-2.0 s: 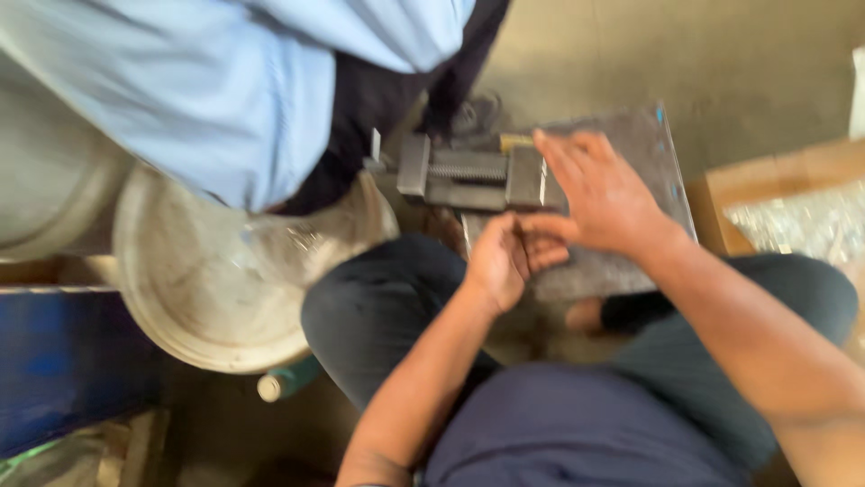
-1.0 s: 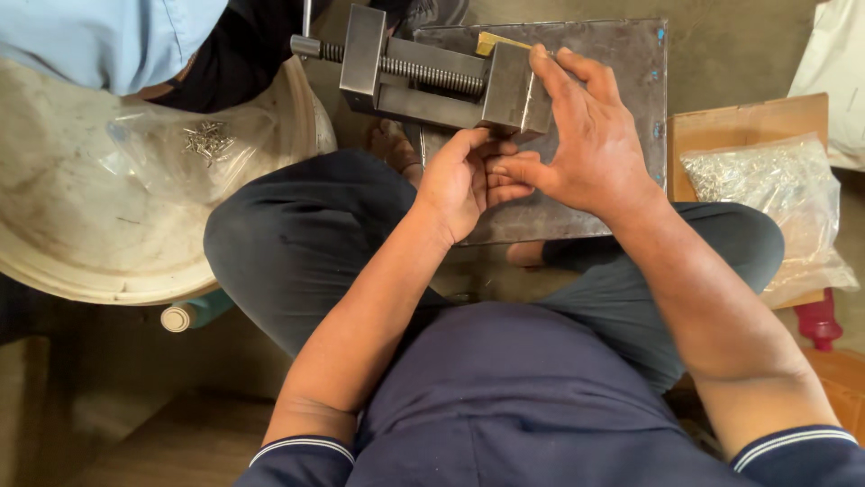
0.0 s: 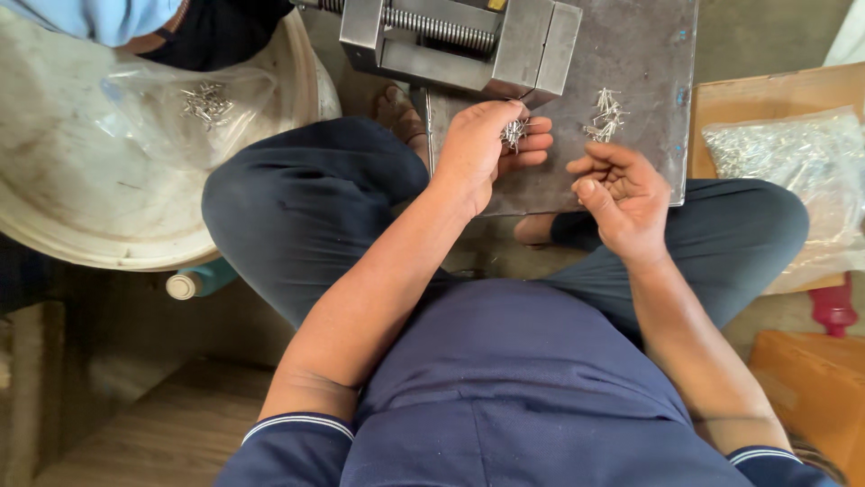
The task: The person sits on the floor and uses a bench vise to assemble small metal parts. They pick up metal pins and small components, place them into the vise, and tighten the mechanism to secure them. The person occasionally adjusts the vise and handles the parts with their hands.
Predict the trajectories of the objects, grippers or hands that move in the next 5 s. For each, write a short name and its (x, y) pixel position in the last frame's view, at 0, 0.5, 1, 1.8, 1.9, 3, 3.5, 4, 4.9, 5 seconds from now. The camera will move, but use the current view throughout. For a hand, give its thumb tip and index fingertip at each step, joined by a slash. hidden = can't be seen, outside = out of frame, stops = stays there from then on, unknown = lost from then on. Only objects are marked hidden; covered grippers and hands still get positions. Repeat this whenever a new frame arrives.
handful of metal pins: (514, 133) (509, 148) (192, 150) hidden hidden hidden hidden hidden hidden hidden
small metal pin: hidden hidden hidden hidden hidden (607, 148) (580, 154) (569, 165) (577, 54) (577, 55)
left hand: (515, 102)/(529, 114) (516, 118)/(527, 125) (173, 118)/(187, 121) (199, 86)/(222, 96) (281, 105)/(301, 124) (558, 160)/(561, 140) (573, 157)/(573, 167) (563, 159)/(555, 178) (553, 140)/(548, 163) (555, 142)/(550, 164)
right hand: (585, 182)/(595, 142) (583, 192)/(587, 157) (590, 180)/(597, 145) (590, 198)/(592, 193) (609, 187)/(610, 179) (617, 147)/(620, 146) (603, 142)/(592, 150) (575, 170)/(582, 158) (588, 52)/(592, 42) (589, 56)/(589, 46)

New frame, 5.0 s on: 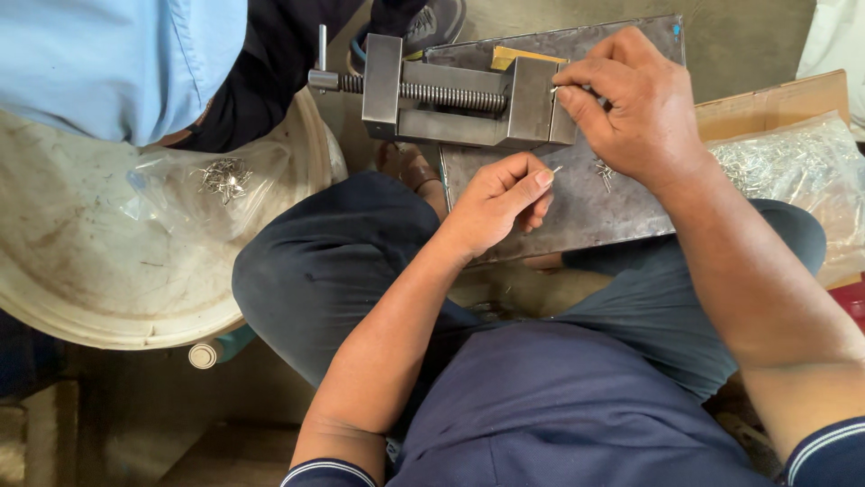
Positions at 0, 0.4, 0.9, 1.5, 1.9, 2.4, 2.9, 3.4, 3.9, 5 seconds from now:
steel vise screw handle: (322, 78) (322, 78) (322, 78) (334, 87) (329, 88) (328, 87) (299, 71) (337, 90) stops
small metal pin: (557, 170) (552, 182) (593, 115) (563, 91) (554, 93) (555, 86) (536, 80) hidden hidden hidden
small metal pin: hidden hidden hidden hidden hidden hidden hidden (598, 176) (569, 188) (566, 91)
left hand: (545, 174)/(542, 194) (543, 179)/(544, 200) (306, 77)/(313, 84) (305, 72)/(325, 70) (308, 96)/(298, 84) (321, 119)/(292, 96) (306, 99)/(285, 88) (361, 163)/(308, 152) (582, 208)/(569, 202) (565, 198)/(559, 182)
right hand: (568, 92)/(567, 84) (563, 181)/(564, 170) (620, 112)/(624, 117) (590, 92)/(593, 88) (579, 89)/(582, 85) (575, 94)/(572, 85) (624, 178)/(626, 169) (602, 183)/(605, 179) (575, 185)/(580, 181) (584, 91)/(587, 90)

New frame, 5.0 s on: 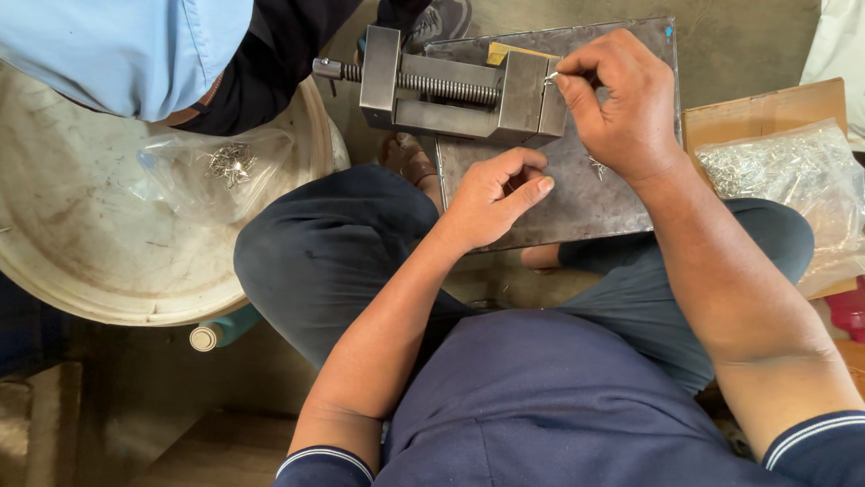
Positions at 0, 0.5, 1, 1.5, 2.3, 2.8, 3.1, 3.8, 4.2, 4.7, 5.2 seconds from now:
small pile of metal pins: (596, 165) (597, 150) (598, 135) (573, 178) stops
small metal pin: hidden hidden hidden hidden (592, 170) (540, 182) (569, 110) (540, 89) hidden hidden hidden
small metal pin: hidden hidden hidden (602, 127) (602, 127) (602, 127) (602, 127) (602, 127) (602, 127) (598, 130) (549, 175)
left hand: (550, 184)/(545, 170) (551, 181)/(548, 168) (534, 175)/(539, 160) (529, 174)/(536, 161) (546, 189)/(544, 170) (535, 184)/(531, 196) (536, 187)/(539, 186) (539, 190)/(537, 182) (533, 189)/(533, 179) (537, 187)/(539, 173) (545, 186)/(546, 185)
right hand: (570, 77)/(573, 77) (567, 80)/(568, 74) (610, 139)/(616, 119) (607, 161)/(610, 151) (598, 173)/(604, 170) (550, 186)/(550, 181) (576, 115)/(580, 114) (581, 86)/(575, 81) (619, 130)/(619, 122) (596, 134)/(601, 132) (561, 175)/(561, 177)

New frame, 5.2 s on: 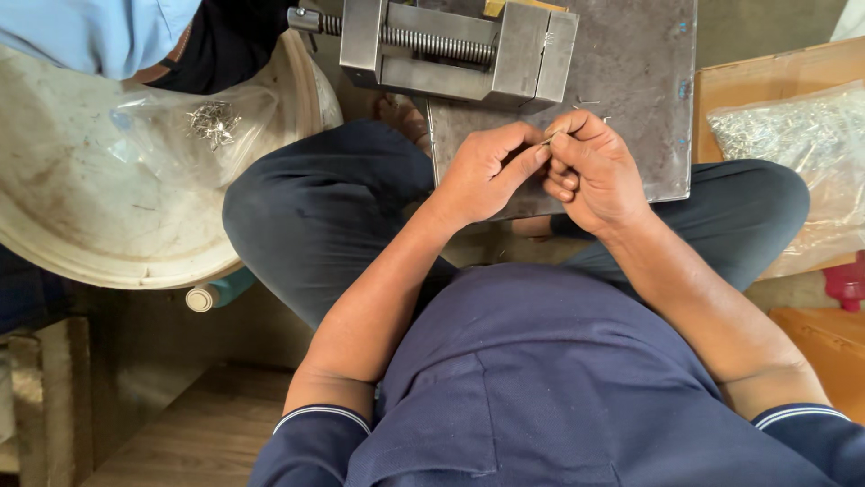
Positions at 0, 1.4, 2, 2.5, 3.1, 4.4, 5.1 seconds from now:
small metal pin: (549, 139) (545, 33) hidden hidden hidden hidden hidden
small metal pin: hidden hidden (586, 111) (548, 148) (560, 87) hidden hidden
left hand: (544, 152)/(546, 151) (539, 155)/(542, 141) (535, 154)/(538, 139) (538, 157)/(545, 138) (526, 150)/(534, 150) (538, 150)/(543, 143) (532, 147)/(536, 139)
right hand: (563, 139)/(563, 141) (604, 36)/(603, 30) (596, 121)/(604, 114) (563, 149)/(561, 152) (571, 87)/(576, 83) (600, 46)/(600, 35) (588, 108)/(586, 98)

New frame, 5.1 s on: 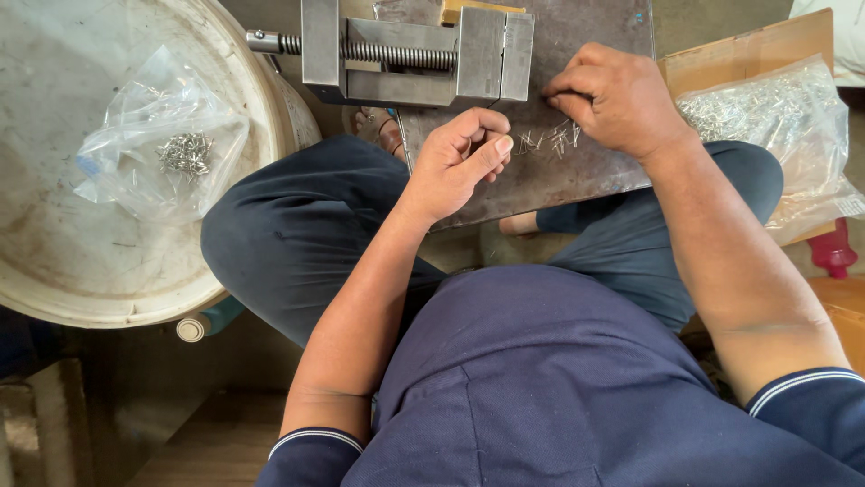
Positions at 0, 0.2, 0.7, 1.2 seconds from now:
small metal pin: (546, 96) (544, 96) (515, 132) (532, 53)
left hand: (504, 143)/(507, 135) (513, 146)/(514, 134) (516, 149)/(518, 149) (512, 146)/(512, 130)
right hand: (552, 100)/(549, 91) (552, 101)/(553, 92) (529, 124)/(528, 119) (542, 52)/(549, 56)

